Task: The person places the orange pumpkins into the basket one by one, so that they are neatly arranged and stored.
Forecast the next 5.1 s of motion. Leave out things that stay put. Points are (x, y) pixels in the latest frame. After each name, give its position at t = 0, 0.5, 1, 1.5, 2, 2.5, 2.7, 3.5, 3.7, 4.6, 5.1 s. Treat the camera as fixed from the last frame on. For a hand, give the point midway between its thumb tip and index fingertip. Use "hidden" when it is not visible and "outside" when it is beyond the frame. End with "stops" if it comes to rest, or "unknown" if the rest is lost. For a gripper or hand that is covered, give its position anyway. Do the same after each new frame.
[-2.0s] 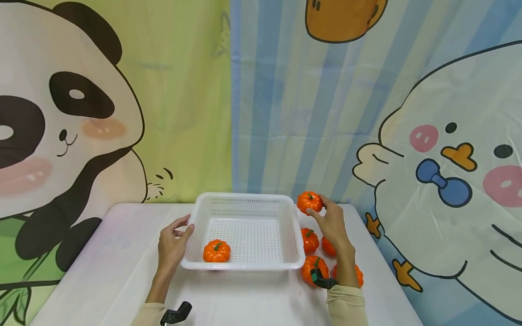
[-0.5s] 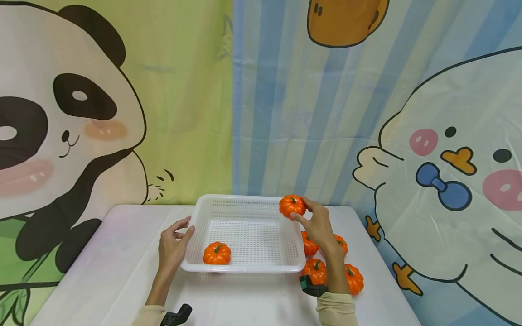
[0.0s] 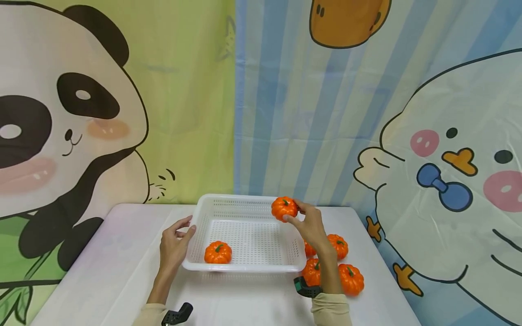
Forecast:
small orange pumpkin: (285, 209) (275, 213) (266, 218) (257, 220) (253, 221) (248, 221) (247, 220) (239, 222) (237, 222) (231, 225) (228, 229)
right hand: (287, 209) (277, 213) (268, 217) (259, 219) (253, 220) (248, 221) (247, 220) (238, 222) (236, 223) (232, 225) (229, 228)

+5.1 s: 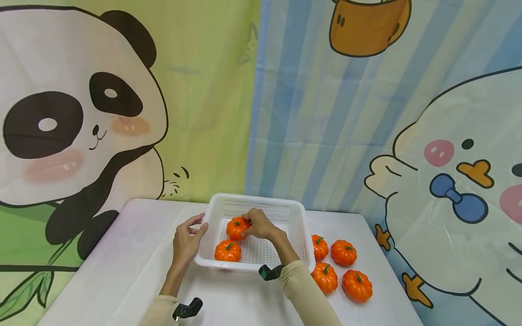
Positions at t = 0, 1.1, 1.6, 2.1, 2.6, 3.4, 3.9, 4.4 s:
right hand: (239, 227) (235, 229) (236, 229) (242, 227) (259, 214) (290, 216) (307, 219) (327, 225)

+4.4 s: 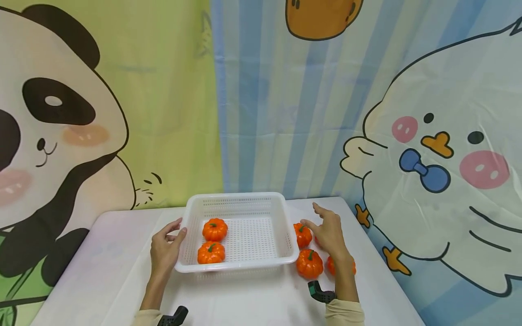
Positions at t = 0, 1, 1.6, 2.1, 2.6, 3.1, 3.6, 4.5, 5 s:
right hand: (306, 214) (327, 227) (330, 232) stops

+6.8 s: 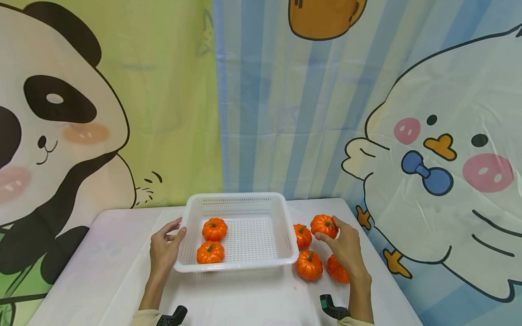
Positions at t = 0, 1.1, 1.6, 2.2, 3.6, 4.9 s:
small orange pumpkin: (324, 227) (308, 221) (301, 221) (282, 223) (253, 234) (242, 245)
right hand: (324, 226) (308, 220) (300, 220) (280, 224) (250, 234) (238, 247)

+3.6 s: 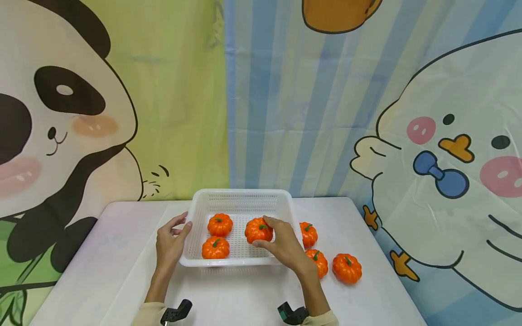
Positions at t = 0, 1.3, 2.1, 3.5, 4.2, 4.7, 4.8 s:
small orange pumpkin: (259, 232) (247, 242) (243, 247) stops
right hand: (255, 232) (243, 244) (241, 247) (265, 218) (292, 218) (305, 219) (308, 220)

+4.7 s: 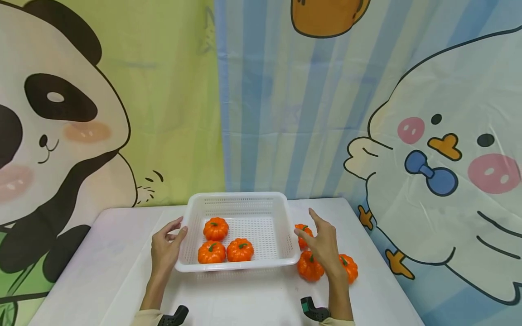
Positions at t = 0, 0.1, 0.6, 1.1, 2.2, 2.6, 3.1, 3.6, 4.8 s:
small orange pumpkin: (303, 236) (303, 236) (303, 236) (303, 236) (303, 234) (303, 235) (303, 235) (303, 235) (311, 230)
right hand: (301, 221) (303, 222) (309, 228) (307, 233) (303, 235) (303, 235) (304, 236) (304, 235) (313, 231)

